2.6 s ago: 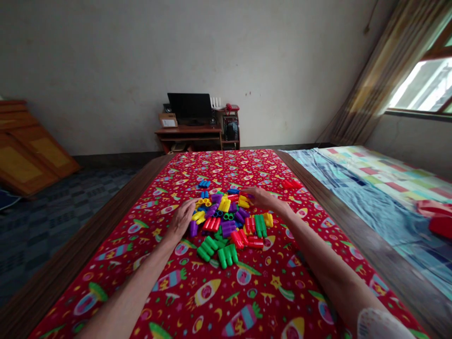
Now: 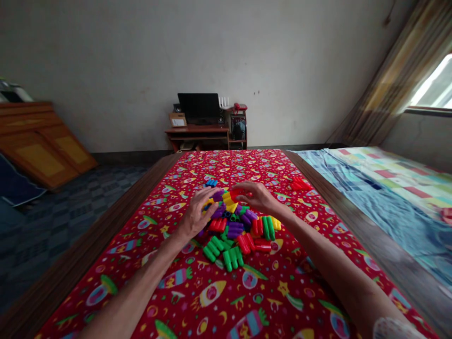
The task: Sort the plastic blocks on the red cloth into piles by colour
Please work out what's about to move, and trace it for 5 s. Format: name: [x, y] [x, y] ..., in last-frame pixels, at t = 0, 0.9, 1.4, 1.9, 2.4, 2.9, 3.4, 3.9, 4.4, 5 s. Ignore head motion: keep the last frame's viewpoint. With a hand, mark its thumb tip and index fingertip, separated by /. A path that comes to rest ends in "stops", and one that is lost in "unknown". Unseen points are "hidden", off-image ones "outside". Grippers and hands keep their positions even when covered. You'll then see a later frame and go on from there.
red plastic block: [235, 195] [296, 181] hidden hidden hidden hidden hidden hidden hidden hidden
yellow plastic block: [229, 201] [229, 201] [230, 206] [253, 194] [273, 185] stops
yellow plastic block: [253, 202] [253, 202] [253, 202] [253, 202] [255, 203] [266, 186] [269, 188] hidden hidden hidden
yellow plastic block: hidden hidden hidden [232, 204] [232, 204] [232, 204] [232, 204] [247, 192] [272, 190] [271, 189]
left hand: [217, 204]/[219, 193] [219, 207]/[219, 203] [221, 208]/[228, 200] [224, 210]/[224, 196] [223, 210]/[226, 199] [206, 204]/[213, 196] [193, 202]/[196, 195] [198, 204]/[203, 198] [198, 204]/[204, 200] [197, 204]/[204, 201]
right hand: [236, 199]/[230, 192] [298, 175]/[297, 173] [228, 209]/[223, 201] unknown

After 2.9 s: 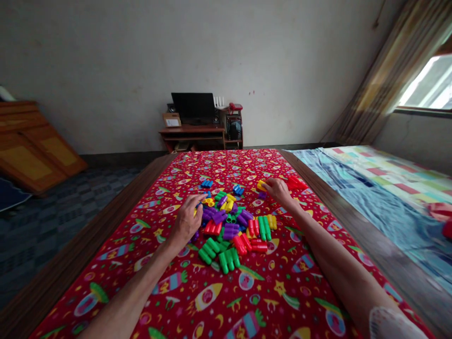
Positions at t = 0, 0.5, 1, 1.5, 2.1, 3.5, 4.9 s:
yellow plastic block: [227, 205] [227, 205] [243, 192] [268, 189] [267, 189] hidden hidden
left hand: [201, 205]/[208, 197] [188, 204]/[191, 196] [193, 205]/[198, 199] [193, 205]/[199, 202] [192, 205]/[199, 203] [193, 205]/[200, 203] [208, 211]/[209, 212]
right hand: [263, 184]/[265, 186] [235, 200]/[232, 199] [243, 186]/[246, 194] [271, 186]/[270, 181] [253, 204]/[242, 198] [243, 190]/[239, 191] [215, 208]/[207, 206]

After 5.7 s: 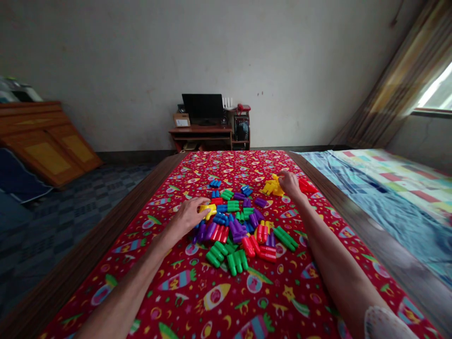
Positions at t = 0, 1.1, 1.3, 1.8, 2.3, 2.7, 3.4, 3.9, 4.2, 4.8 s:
yellow plastic block: [206, 207] [199, 200] [200, 199] [231, 187] [274, 178] hidden hidden hidden hidden hidden
yellow plastic block: [210, 213] [210, 213] [210, 213] [210, 213] [209, 211] [214, 197] [269, 177] [269, 177] [268, 180] [270, 185]
left hand: [208, 209]/[210, 202] [198, 196]/[198, 195] [200, 196]/[198, 192] [214, 196]/[215, 192] [211, 213]/[212, 206] [219, 202]/[214, 195] [192, 200]/[197, 198] [193, 204]/[199, 202] stops
right hand: [280, 177]/[275, 175] [268, 175]/[273, 184] [257, 172]/[257, 179] [230, 190]/[222, 181] [276, 180]/[273, 174] [262, 171]/[257, 170] [259, 185]/[263, 186] [266, 170]/[265, 170] [266, 170]/[269, 180] [276, 184]/[275, 182]

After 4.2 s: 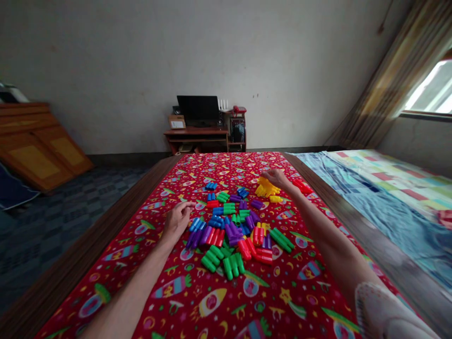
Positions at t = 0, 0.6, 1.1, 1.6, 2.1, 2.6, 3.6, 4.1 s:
yellow plastic block: [263, 228] [263, 228] [263, 228] [263, 228] [260, 229] [257, 227] [281, 180] hidden
yellow plastic block: hidden hidden hidden hidden [256, 244] [256, 244] [228, 219] [235, 219]
left hand: [189, 208]/[195, 206] [189, 208]/[196, 206] [190, 208]/[196, 207] [190, 208]/[197, 207] [190, 207]/[197, 207] [191, 208]/[198, 207] [235, 218]/[234, 220] [235, 222]/[233, 199]
right hand: [262, 172]/[265, 182] [271, 185]/[270, 183] [279, 190]/[277, 189] [277, 191]/[274, 193] [262, 220]/[264, 225] [256, 233]/[259, 232] [286, 183]/[281, 178] [258, 197]/[251, 196]

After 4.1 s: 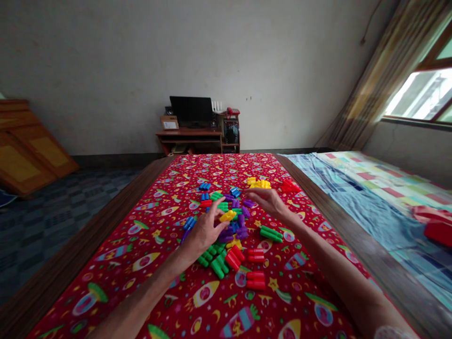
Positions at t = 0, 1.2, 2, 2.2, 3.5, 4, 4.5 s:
yellow plastic block: [227, 217] [266, 198] [264, 199] [264, 199] hidden hidden hidden
yellow plastic block: [234, 243] [235, 246] [234, 242] [241, 231] [264, 196] stops
purple plastic block: [242, 233] [242, 233] [242, 233] [244, 232] [255, 229] stops
left hand: [227, 220]/[226, 199] [226, 254]/[236, 248] [234, 247]/[229, 241] [226, 229]/[227, 227] [228, 224]/[231, 224] [192, 202]/[196, 199] [190, 193]/[195, 189]
right hand: [249, 196]/[243, 195] [267, 206]/[267, 200] [264, 193]/[266, 199] unknown

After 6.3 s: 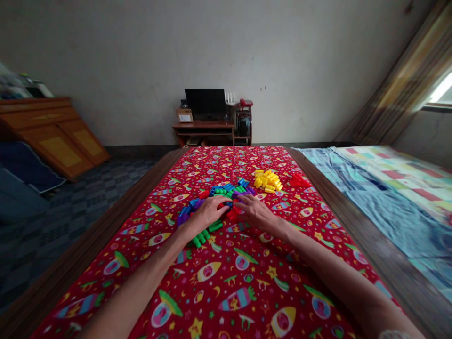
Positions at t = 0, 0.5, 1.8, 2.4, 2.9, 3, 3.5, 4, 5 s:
red plastic block: [232, 214] [254, 185] [295, 180] hidden hidden hidden hidden hidden hidden
red plastic block: [205, 195] hidden hidden [205, 194] [211, 184] [237, 196] [268, 176] [291, 181] [295, 181]
red plastic block: hidden hidden [198, 220] [198, 220] [198, 220] [199, 220] [200, 221] [200, 222] [227, 210]
left hand: [228, 207]/[233, 203] [223, 202]/[226, 197] [204, 193]/[207, 187] [205, 198]/[206, 193] [211, 190]/[209, 183] [230, 200]/[230, 193] [225, 198]/[225, 197] [197, 218]/[199, 209] [232, 204]/[231, 194]
right hand: [237, 215]/[233, 209] [258, 186]/[254, 183] [292, 178]/[294, 181] [297, 188]/[301, 189] [277, 183]/[277, 184] [252, 194]/[247, 188] [272, 179]/[269, 180] [294, 177]/[293, 177] [228, 216]/[227, 212]

